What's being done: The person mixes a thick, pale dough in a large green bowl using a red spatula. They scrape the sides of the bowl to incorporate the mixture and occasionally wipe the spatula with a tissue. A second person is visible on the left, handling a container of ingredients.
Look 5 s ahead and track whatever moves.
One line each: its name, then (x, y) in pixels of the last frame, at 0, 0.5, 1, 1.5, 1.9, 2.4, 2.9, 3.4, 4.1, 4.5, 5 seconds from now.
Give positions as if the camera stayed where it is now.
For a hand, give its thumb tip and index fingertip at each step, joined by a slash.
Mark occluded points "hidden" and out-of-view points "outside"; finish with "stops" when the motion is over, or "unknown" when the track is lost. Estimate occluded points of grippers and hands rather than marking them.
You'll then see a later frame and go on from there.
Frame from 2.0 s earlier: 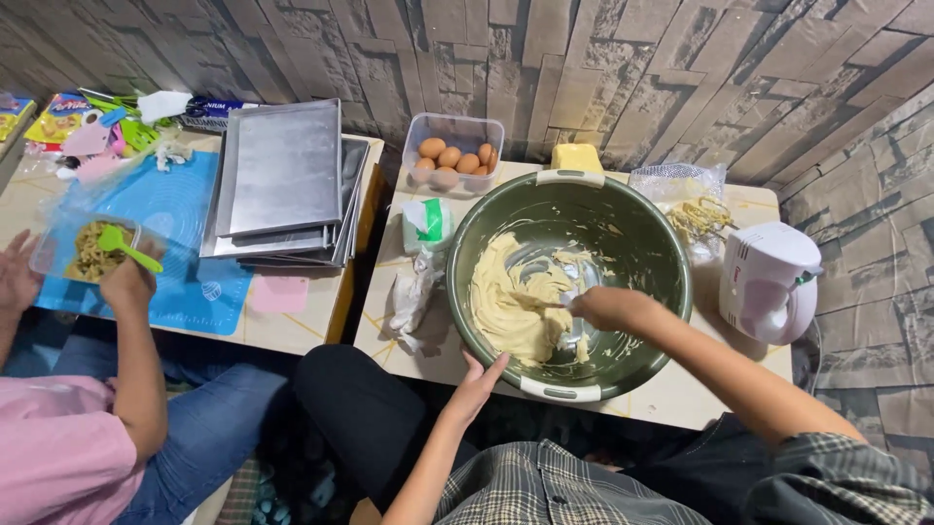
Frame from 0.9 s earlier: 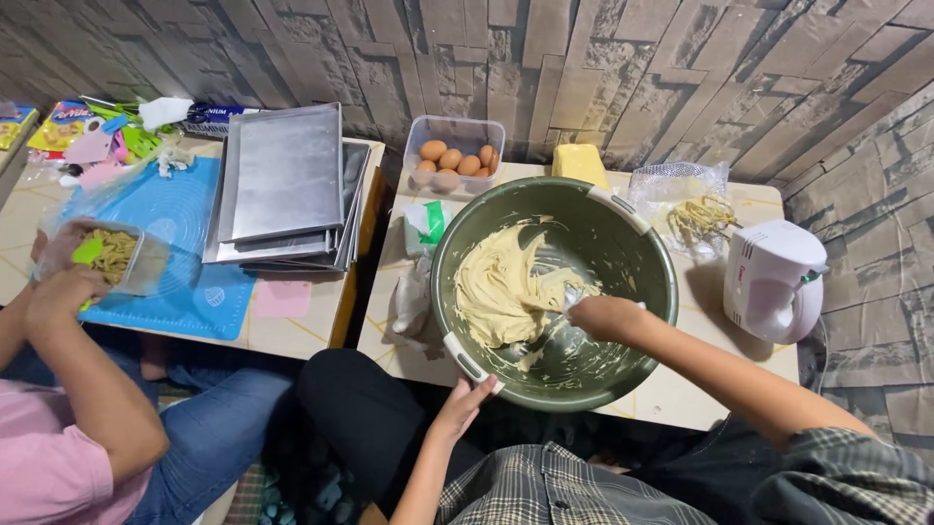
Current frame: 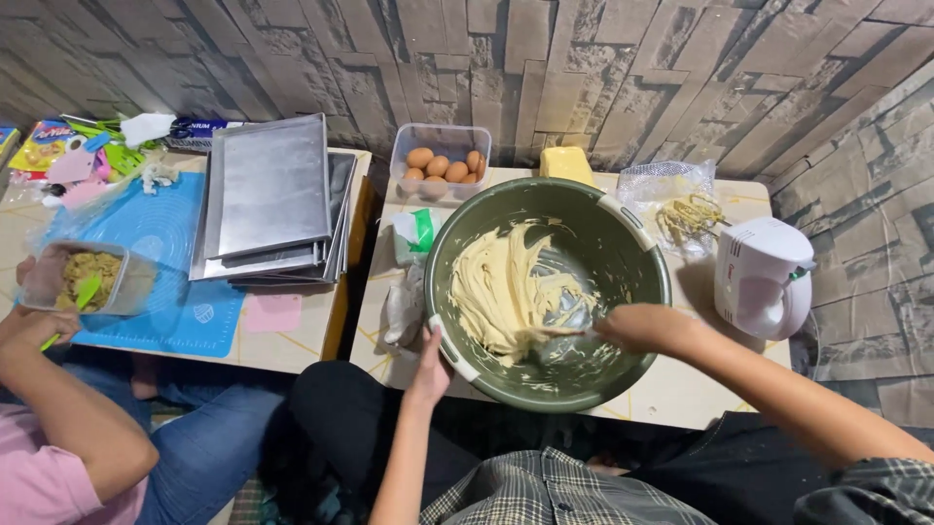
large green bowl: (549, 293) (549, 286) (545, 293) (546, 296) (550, 302) (553, 303) (551, 308) (550, 308) (548, 306) (545, 298) (556, 311)
red spatula with white handle: (566, 334) (508, 286) (556, 245) (557, 308) (531, 292) (518, 285) (572, 278) (582, 284) (593, 252) (520, 275) (537, 266)
thick pale dough: (504, 292) (502, 279) (511, 282) (513, 283) (519, 287) (515, 290) (514, 297) (514, 298) (514, 298) (508, 300) (517, 307)
left hand: (438, 324)/(428, 315) (477, 360)/(447, 353) (446, 306)/(421, 285) (471, 349)/(445, 319) (470, 346)/(449, 318) (470, 346)/(449, 325) (472, 353)/(449, 332) (472, 350)/(447, 331) (471, 350)/(450, 329) (472, 352)/(446, 326) (465, 343)/(451, 311)
right hand: (607, 339)/(616, 341) (528, 301)/(529, 303) (590, 263)/(591, 264) (584, 318)/(591, 319) (546, 307)/(550, 306) (544, 302)/(534, 302) (617, 292)/(615, 295) (608, 310)/(609, 312) (619, 271)/(617, 272) (545, 287)/(548, 287) (558, 285)/(560, 289)

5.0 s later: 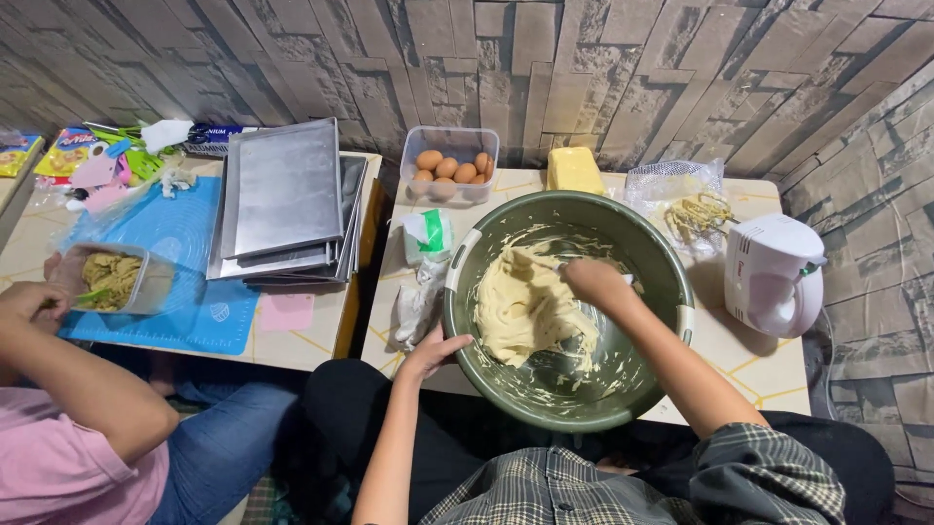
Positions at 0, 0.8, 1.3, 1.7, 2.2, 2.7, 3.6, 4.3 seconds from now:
large green bowl: (568, 309) (566, 306) (571, 305) (591, 323) (570, 309) (563, 308) (563, 291) (562, 290)
red spatula with white handle: (549, 265) (565, 292) (516, 302) (636, 277) (531, 315) (546, 272) (517, 327) (538, 261)
thick pale dough: (528, 306) (528, 306) (526, 303) (546, 327) (533, 326) (530, 328) (526, 319) (523, 312)
left hand: (478, 340)/(463, 310) (475, 339)/(458, 310) (481, 344)/(466, 320) (535, 409)/(520, 390) (482, 377)/(473, 353) (499, 386)/(493, 363) (504, 364)/(481, 339) (494, 354)/(460, 320)
right hand: (570, 284)/(572, 288) (594, 303)/(592, 307) (541, 318)/(537, 316) (675, 296)/(664, 297) (541, 316)/(561, 326) (566, 280)/(569, 291) (532, 331)/(535, 331) (562, 270)/(558, 265)

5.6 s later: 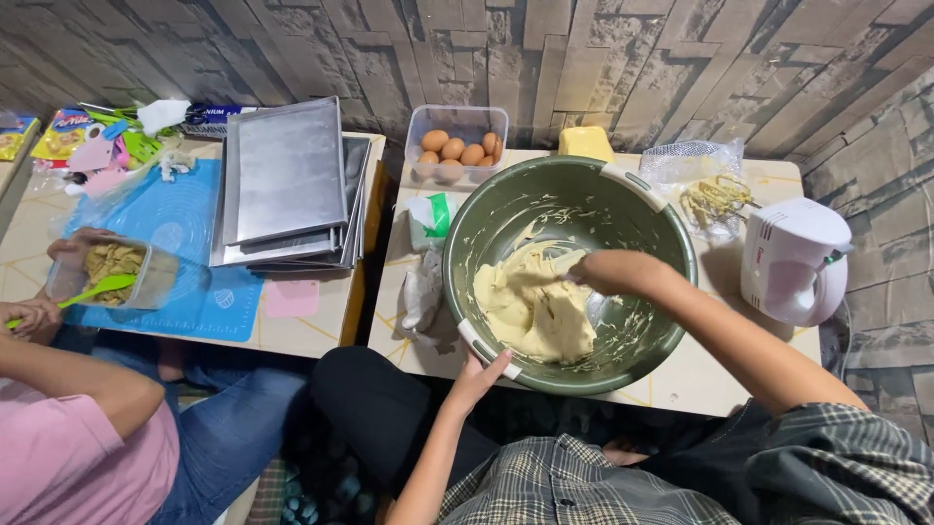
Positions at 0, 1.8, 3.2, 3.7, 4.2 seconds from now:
red spatula with white handle: (562, 279) (627, 275) (564, 230) (568, 232) (574, 226)
left hand: (515, 355)/(477, 327) (69, 483)/(34, 445) unknown
right hand: (579, 283)/(585, 286) (652, 284)/(664, 291) (589, 228)/(582, 230) (606, 230)/(600, 229) (592, 228)/(603, 237)

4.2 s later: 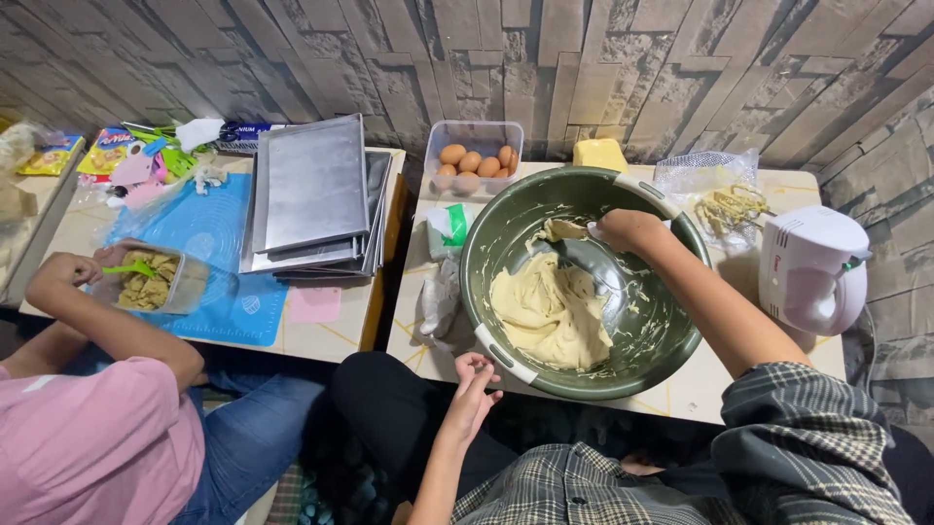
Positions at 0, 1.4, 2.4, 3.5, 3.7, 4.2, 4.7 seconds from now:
red spatula with white handle: (584, 230) (606, 309) (600, 304) stops
left hand: (489, 367)/(481, 364) (471, 343)/(463, 331) (357, 371)/(367, 359) (392, 363)/(399, 351) (390, 364)/(397, 351) (471, 267)/(481, 257) (454, 275)/(465, 268)
right hand: (601, 231)/(613, 241) (650, 326)/(637, 313) (619, 320)/(614, 304) (620, 321)/(614, 305) (618, 321)/(612, 305) (611, 319)/(609, 308) (618, 318)/(617, 298)

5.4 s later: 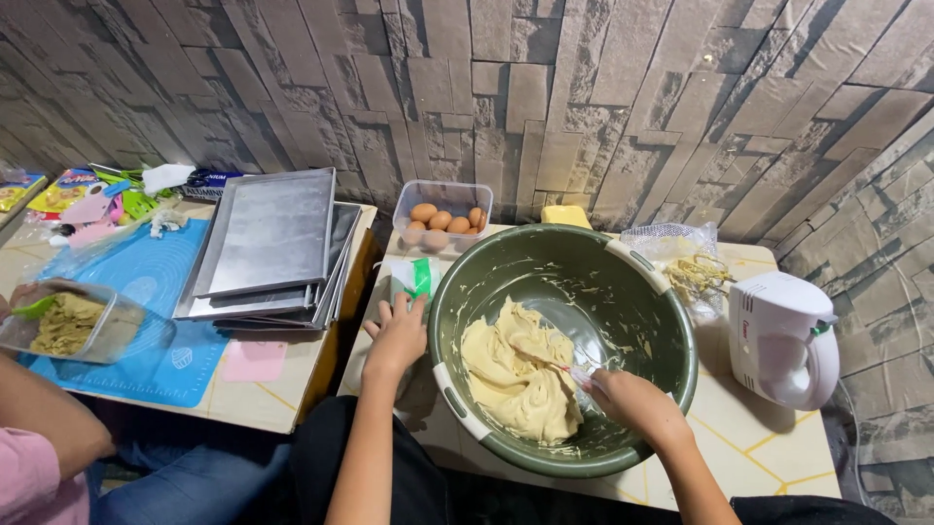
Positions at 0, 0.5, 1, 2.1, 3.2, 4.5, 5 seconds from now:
red spatula with white handle: (566, 369) (567, 370) (566, 369) (574, 355) (555, 378) (600, 418) (551, 402)
left hand: (415, 325)/(423, 299) (414, 320)/(428, 306) (405, 322)/(445, 280) (418, 325)/(446, 280) (417, 344)/(447, 281) (414, 325)/(452, 279) (421, 329)/(451, 281)
right hand: (584, 387)/(605, 401) (586, 392)/(593, 385) (582, 388)/(592, 385) (618, 370)/(618, 366) (580, 397)/(572, 380) (622, 422)/(629, 425) (573, 413)/(573, 404)

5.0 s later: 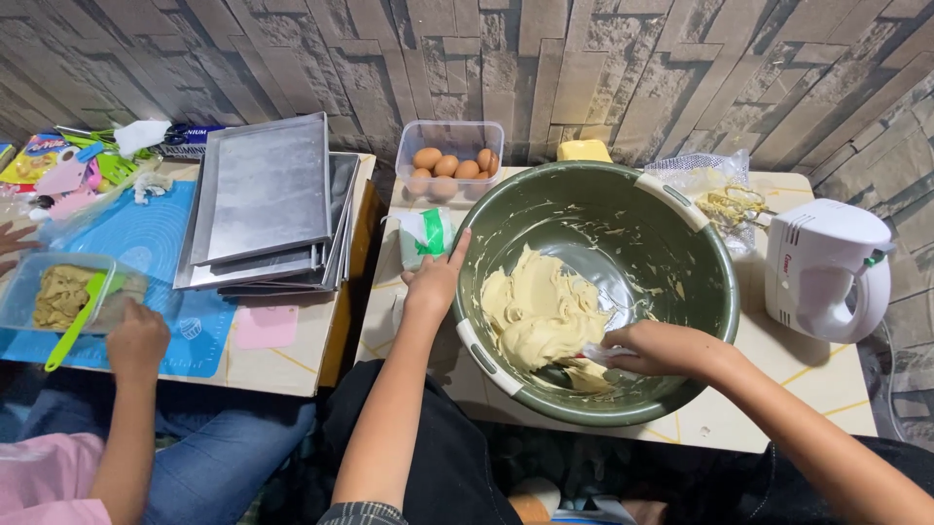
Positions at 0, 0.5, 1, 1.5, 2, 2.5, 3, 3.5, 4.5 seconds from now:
red spatula with white handle: (582, 354) (545, 303) (562, 272) (596, 279) (600, 254) (611, 315) (673, 332) (633, 346) (561, 332)
right hand: (608, 365)/(605, 355) (569, 316)/(566, 301) (595, 278)/(600, 276) (651, 297)/(636, 278) (660, 289)/(634, 256) (709, 343)/(637, 311) (709, 334)/(738, 334) (662, 347)/(666, 340) (590, 344)/(593, 336)

